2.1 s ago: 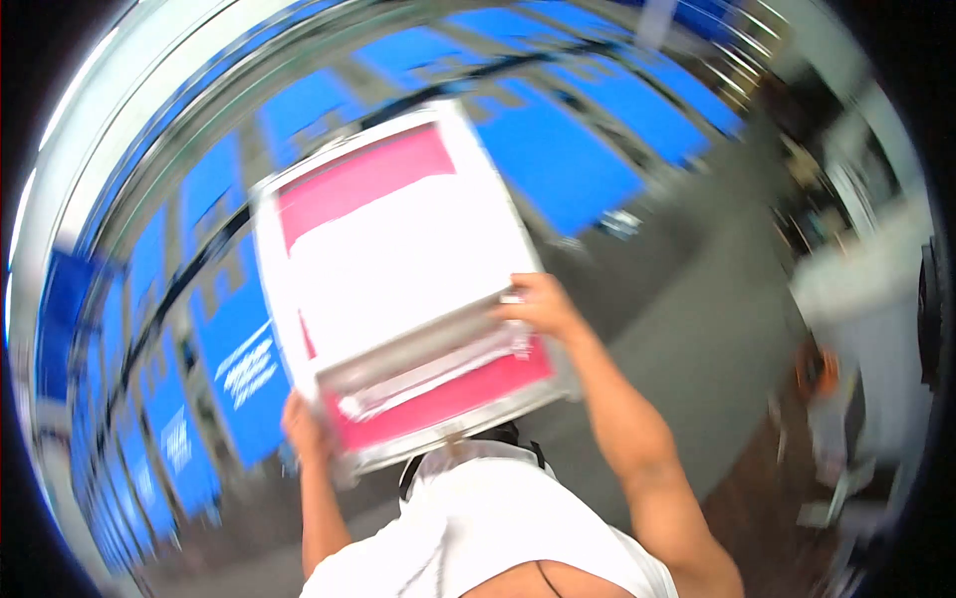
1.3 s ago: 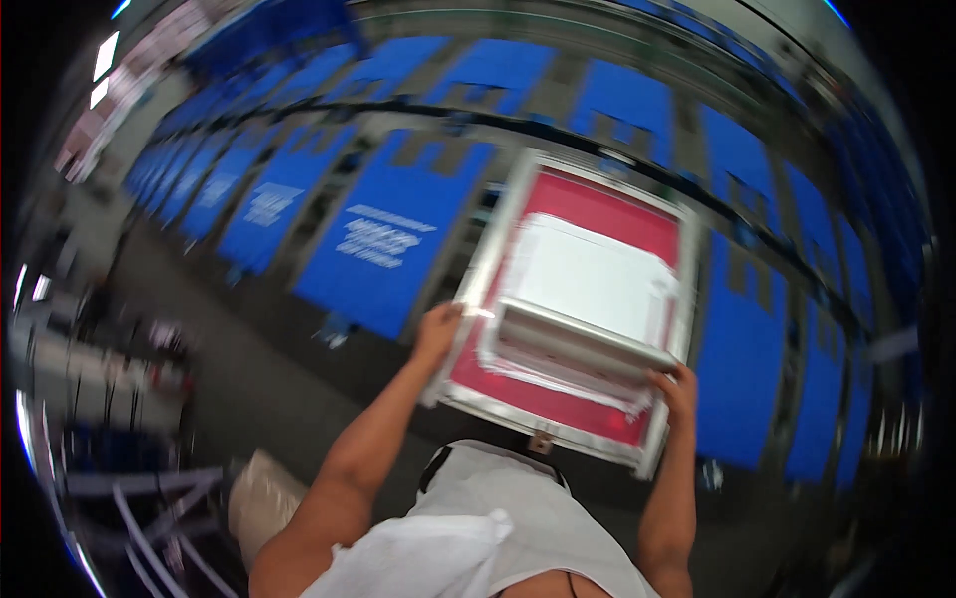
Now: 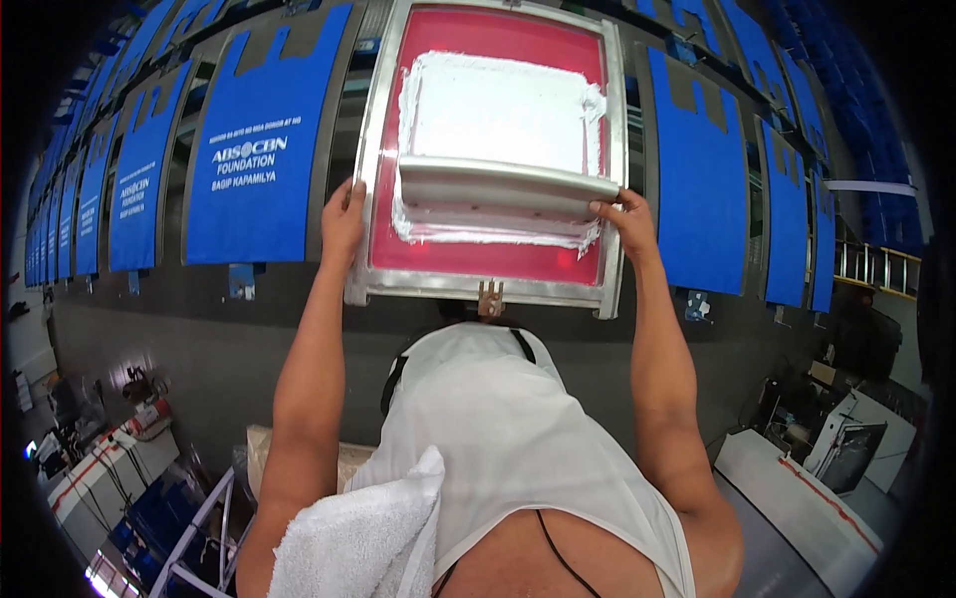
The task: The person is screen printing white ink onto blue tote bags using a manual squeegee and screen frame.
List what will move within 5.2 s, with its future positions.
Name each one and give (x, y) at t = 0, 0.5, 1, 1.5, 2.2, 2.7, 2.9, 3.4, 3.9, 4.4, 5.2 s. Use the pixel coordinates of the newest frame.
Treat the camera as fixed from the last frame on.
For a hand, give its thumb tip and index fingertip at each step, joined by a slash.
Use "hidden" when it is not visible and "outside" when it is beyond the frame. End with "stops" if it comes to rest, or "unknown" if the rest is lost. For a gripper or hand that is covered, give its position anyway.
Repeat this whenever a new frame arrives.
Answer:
metal-handled squeegee: (508, 188) (503, 229) (503, 151) (503, 253) (499, 239) (507, 76) (503, 238) (512, 68) (499, 150) (496, 38) (507, 199)
left hand: (364, 183)/(357, 181) (413, 235)/(421, 211) (423, 162)/(434, 137) (422, 274)/(428, 248) (417, 246)/(425, 217) (445, 91)/(436, 72) (415, 242)/(425, 213) (455, 78)/(444, 59) (425, 163)/(432, 139) (441, 170)/(423, 164) (501, 314)/(497, 340)
right hand: (593, 205)/(596, 193) (596, 256)/(581, 233) (583, 175)/(574, 155) (592, 283)/(576, 258) (593, 250)/(578, 228) (589, 113)/(577, 97) (595, 249)/(581, 229) (588, 101)/(578, 86) (581, 177)/(571, 156) (594, 61)/(580, 51) (559, 204)/(536, 179)

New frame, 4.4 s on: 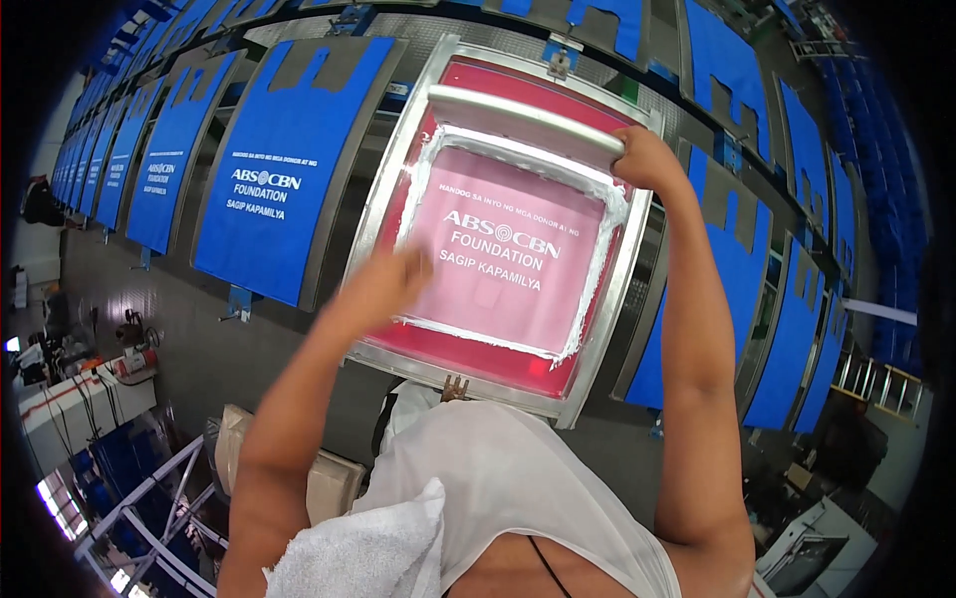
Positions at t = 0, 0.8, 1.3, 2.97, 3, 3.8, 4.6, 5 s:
metal screen printing frame with pink mesh: (503, 227) (501, 234) (520, 241) (701, 516) (700, 518) (690, 554) (676, 579) (692, 553)
metal-handled squeegee: (526, 123) (488, 312) (501, 336) (652, 582) (653, 583) outside outside outside
left hand: (428, 272)/(414, 258) (459, 410)/(451, 429) (442, 382)/(439, 389) (655, 568)/(650, 562) (656, 569)/(651, 562) (651, 594)/(646, 588) outside (660, 590)/(654, 583)
right hand: (622, 170)/(612, 153) (536, 329)/(521, 298) (548, 360)/(549, 342) (645, 589)/(656, 584) (646, 590)/(656, 585) outside outside outside

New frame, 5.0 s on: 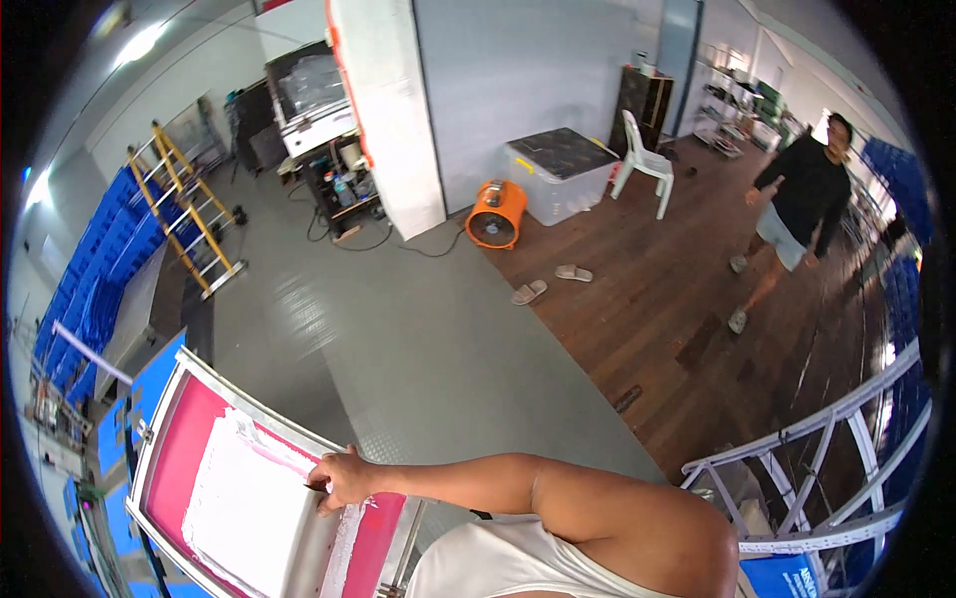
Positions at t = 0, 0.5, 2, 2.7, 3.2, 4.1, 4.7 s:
metal screen printing frame with pink mesh: (264, 501) (246, 595) outside (208, 596) stops
metal-handled squeegee: (311, 544) outside outside (214, 595) (217, 594) (202, 595) (211, 597)
left hand: (299, 528)/(310, 529) outside outside outside outside outside outside
right hand: (329, 518)/(318, 497) outside/(265, 591) outside (190, 556)/(189, 552) stops

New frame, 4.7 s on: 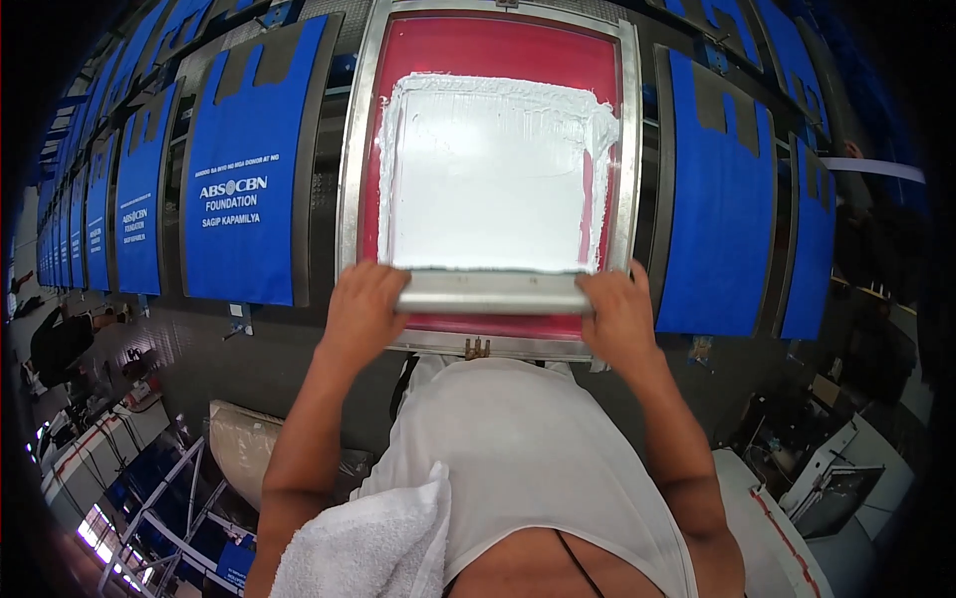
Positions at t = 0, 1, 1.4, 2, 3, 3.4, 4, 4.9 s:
metal screen printing frame with pink mesh: (491, 173) (491, 173) (491, 173) (491, 173) (486, 179) (487, 178) (487, 194) (701, 222)
metal-handled squeegee: (491, 293) (485, 256) (492, 142) (491, 236) (474, 65) (471, 255) (488, 274) (711, 291)
left hand: (402, 304)/(406, 277) (395, 262)/(399, 233) (412, 162)/(413, 132) (404, 253)/(411, 225) (483, 372)/(479, 388) (484, 377)/(479, 396) (474, 362)/(465, 373) (597, 273)/(572, 249)
right hand: (596, 305)/(583, 278) (594, 268)/(580, 240) (590, 170)/(575, 145) (584, 260)/(571, 233) (547, 81)/(528, 57) (549, 270)/(523, 238) (596, 294)/(601, 265) (763, 320)/(764, 304)

